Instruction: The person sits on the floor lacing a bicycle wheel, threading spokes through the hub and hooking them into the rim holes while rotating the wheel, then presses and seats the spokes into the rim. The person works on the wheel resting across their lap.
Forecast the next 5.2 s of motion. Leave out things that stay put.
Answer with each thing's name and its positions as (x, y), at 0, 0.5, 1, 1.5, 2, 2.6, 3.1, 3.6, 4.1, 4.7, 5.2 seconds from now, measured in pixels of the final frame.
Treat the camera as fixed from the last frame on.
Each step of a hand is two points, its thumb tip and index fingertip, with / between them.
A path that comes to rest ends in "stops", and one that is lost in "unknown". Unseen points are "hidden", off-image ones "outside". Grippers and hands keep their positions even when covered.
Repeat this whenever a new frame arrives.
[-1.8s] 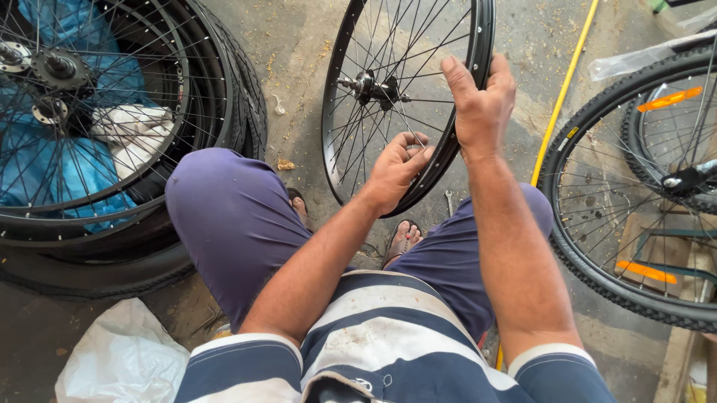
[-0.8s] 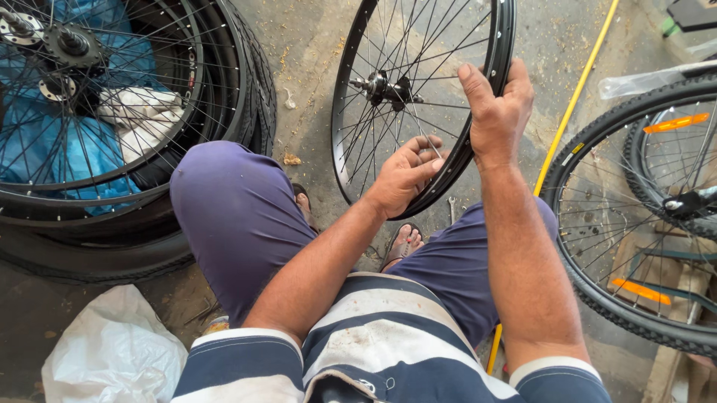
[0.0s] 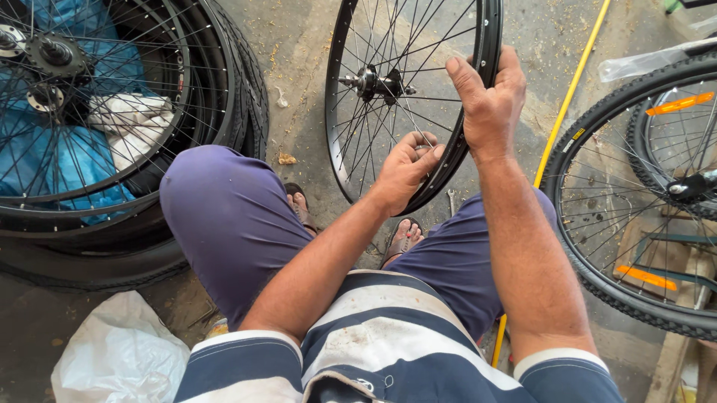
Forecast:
left hand: (439, 150)/(436, 139) (444, 148)/(442, 140) (367, 120)/(362, 122) (400, 116)/(383, 109) (388, 119)/(379, 111) (418, 148)/(400, 165) (423, 168)/(421, 159) (421, 146)/(418, 136) stops
right hand: (452, 60)/(469, 66) (459, 60)/(477, 66) (468, 65)/(485, 66) (457, 61)/(476, 60) (451, 58)/(472, 57) (472, 51)/(488, 57) (485, 22)/(489, 51) (455, 170)/(454, 163) (450, 185)/(449, 178) (434, 169)/(441, 161) (431, 164)/(441, 158)

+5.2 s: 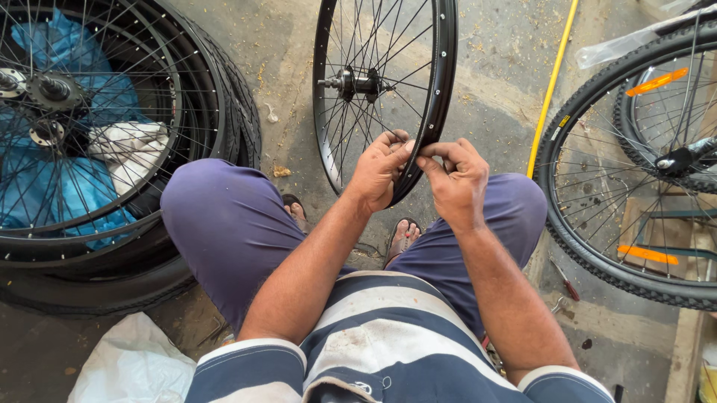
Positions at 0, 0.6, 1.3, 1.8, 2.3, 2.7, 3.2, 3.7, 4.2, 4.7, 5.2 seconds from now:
left hand: (407, 142)/(406, 134) (408, 140)/(402, 130) (406, 143)/(400, 132) (409, 139)/(402, 132) (414, 142)/(407, 134) (388, 138)/(379, 137) (393, 143)/(385, 136) (406, 156)/(406, 150) (421, 141)/(420, 135) (420, 141)/(419, 135) (415, 142)/(415, 134)
right hand: (419, 159)/(428, 152) (426, 197)/(427, 184) (422, 205)/(415, 196) (433, 194)/(426, 188) (468, 133)/(467, 145) (462, 40)/(472, 59) (459, 38)/(469, 54) (479, 37)/(479, 51) (451, 183)/(450, 177) (431, 163)/(437, 154) (425, 157)/(431, 151)

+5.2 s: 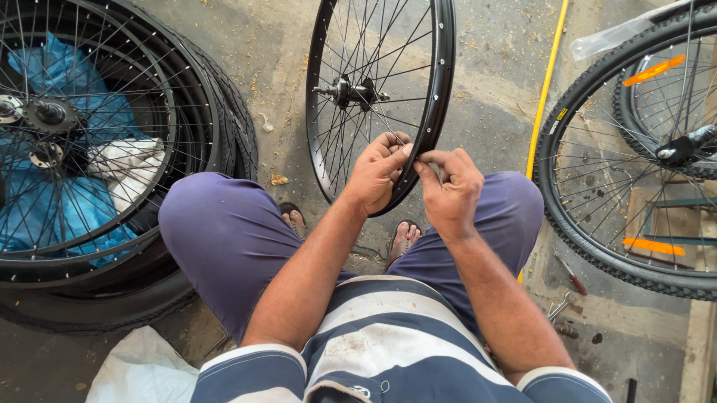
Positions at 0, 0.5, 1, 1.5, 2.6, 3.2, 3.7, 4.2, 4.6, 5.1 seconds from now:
black spoked bicycle wheel without tire: (374, 95) (369, 93) (367, 92) (367, 90) (364, 85) stops
left hand: (406, 147)/(407, 139) (398, 148)/(399, 135) (402, 141)/(401, 132) (404, 148)/(402, 133) (409, 144)/(406, 129) (393, 114)/(396, 123) (341, 129)/(341, 128) (360, 115)/(359, 113) (365, 121)/(365, 116) (370, 126)/(366, 113)
right hand: (416, 162)/(422, 157) (411, 162)/(415, 152) (413, 162)/(419, 152) (438, 70)/(465, 62) (402, 47)/(418, 41) (412, 45)/(429, 36) (412, 51)/(429, 40) (401, 57)/(420, 44) (401, 57)/(417, 45) (401, 47)/(419, 38)

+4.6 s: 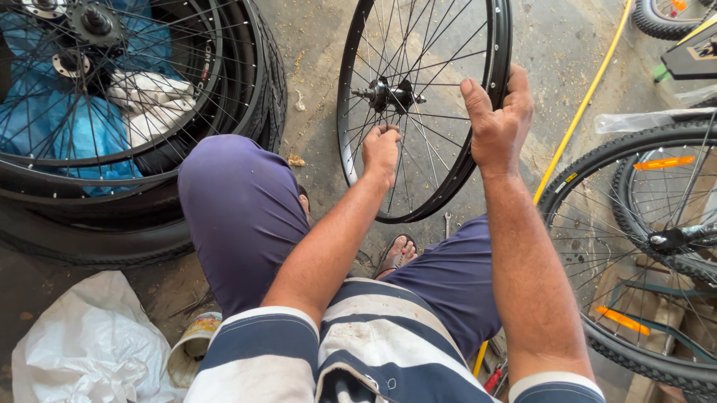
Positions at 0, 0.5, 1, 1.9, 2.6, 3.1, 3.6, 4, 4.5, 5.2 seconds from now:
black spoked bicycle wheel without tire: (416, 98) (419, 95) (428, 96) (410, 97) (402, 97) (407, 98) (408, 90) (411, 86) stops
left hand: (398, 130)/(399, 125) (402, 136)/(401, 123) (425, 160)/(402, 171) (428, 165)/(427, 158) (421, 159)/(420, 151) (422, 159)/(422, 151) (420, 158)/(420, 151) (420, 156)/(419, 148) (419, 155)/(417, 141) (420, 150)/(416, 137)
right hand: (467, 81)/(484, 75) (470, 72)/(488, 69) (483, 74)/(501, 68) (437, 176)/(434, 171) (450, 205)/(445, 198) (437, 183)/(443, 176) (434, 175)/(441, 168) (437, 172)/(443, 165) (439, 169)/(446, 160) (440, 165)/(447, 158)

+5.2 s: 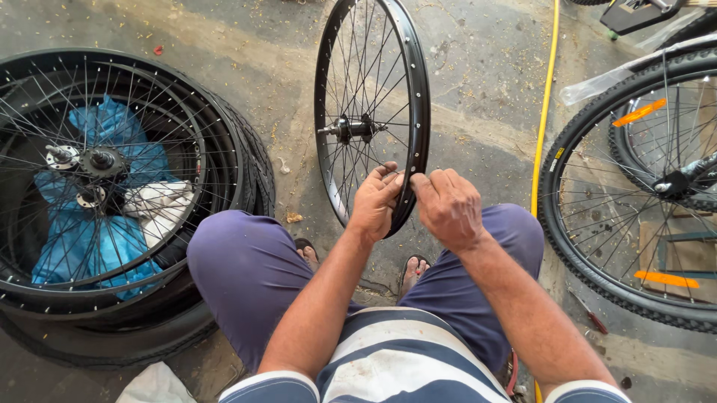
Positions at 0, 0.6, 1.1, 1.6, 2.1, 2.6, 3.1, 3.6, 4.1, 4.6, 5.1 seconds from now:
black spoked bicycle wheel without tire: (367, 123) (365, 125) (363, 124) (365, 121) (357, 116) (361, 121) (364, 122) (378, 121) (388, 143) stops
left hand: (398, 178)/(393, 167) (398, 175)/(393, 165) (399, 173)/(394, 164) (398, 176)/(392, 165) (391, 170)/(388, 162) (381, 187)/(372, 185) (392, 187)/(391, 184) (408, 190)/(409, 187) (423, 185)/(424, 180) stops
right hand: (413, 188)/(416, 179) (426, 186)/(428, 182) (441, 214)/(433, 205) (443, 157)/(442, 148) (377, 113)/(386, 110) (383, 114)/(393, 111) (395, 113)/(404, 111) (414, 116)/(425, 112) (441, 211)/(442, 201) (430, 202)/(434, 193) (429, 200)/(433, 192)

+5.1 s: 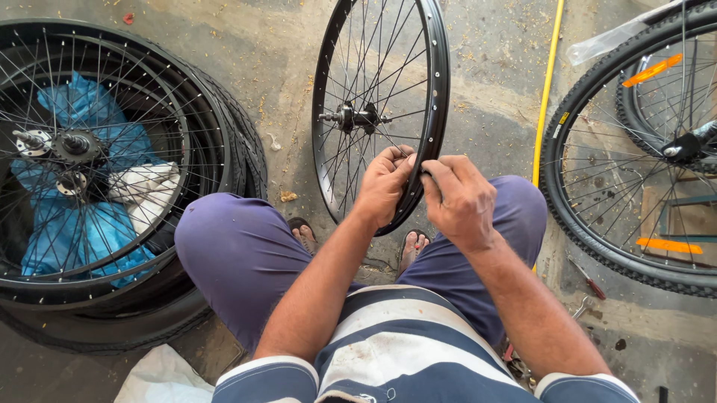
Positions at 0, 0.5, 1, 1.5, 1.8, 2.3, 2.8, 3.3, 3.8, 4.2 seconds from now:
black spoked bicycle wheel without tire: (375, 115) (374, 114) (373, 114) (376, 116) (374, 116) (374, 116) (376, 100) (382, 103) (365, 84) (339, 70)
left hand: (412, 157)/(413, 151) (409, 158)/(410, 149) (407, 159)/(408, 149) (410, 161)/(410, 153) (410, 163)/(410, 152) (407, 164)/(406, 154) (381, 156)/(378, 138) (343, 120)/(342, 135) (318, 61)/(328, 73) (307, 1)/(306, 13)
right hand: (423, 175)/(428, 166) (423, 170)/(426, 162) (422, 171)/(428, 161) (423, 173)/(429, 163) (430, 176)/(429, 163) (430, 178)/(428, 164) (442, 190)/(457, 170) (505, 262)/(515, 256) (504, 251)/(506, 242) (503, 260)/(504, 252)

